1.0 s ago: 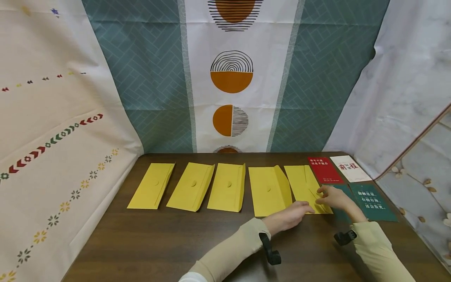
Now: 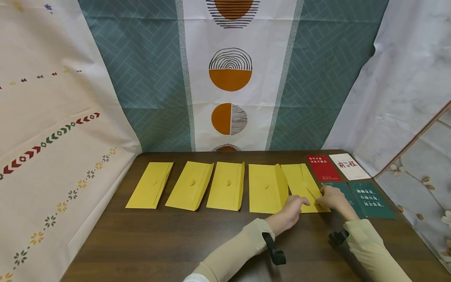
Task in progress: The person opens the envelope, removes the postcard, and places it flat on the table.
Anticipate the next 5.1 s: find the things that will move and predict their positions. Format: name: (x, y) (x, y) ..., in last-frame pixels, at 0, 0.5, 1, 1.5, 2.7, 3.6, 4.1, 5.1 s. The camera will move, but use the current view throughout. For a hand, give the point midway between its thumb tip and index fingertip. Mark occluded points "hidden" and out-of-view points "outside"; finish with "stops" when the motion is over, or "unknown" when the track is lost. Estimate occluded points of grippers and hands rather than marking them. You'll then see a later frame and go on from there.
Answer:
yellow envelope: (304, 188) (306, 184) (306, 181) (300, 179) (298, 178) (304, 175) (313, 183) (311, 189)
white postcard with dark text: hidden hidden hidden hidden (308, 174) (314, 173) (324, 171) (341, 168)
left hand: (302, 199) (304, 195) (304, 199) (295, 188) (279, 184) (285, 181) (302, 195) (303, 205)
right hand: (318, 201) (318, 197) (315, 187) (311, 179) (325, 171) (316, 180) (330, 178) (362, 175)

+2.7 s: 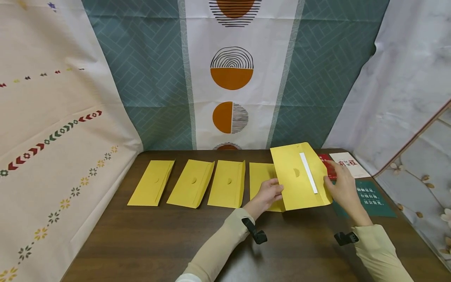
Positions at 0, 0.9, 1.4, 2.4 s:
yellow envelope: (299, 176) (304, 173) (313, 181) (311, 187)
white postcard with dark text: (309, 172) (315, 172) (324, 169) (342, 166)
left hand: (280, 183) (286, 179) (303, 193) (304, 203)
right hand: (325, 170) (317, 178) (330, 177) (362, 173)

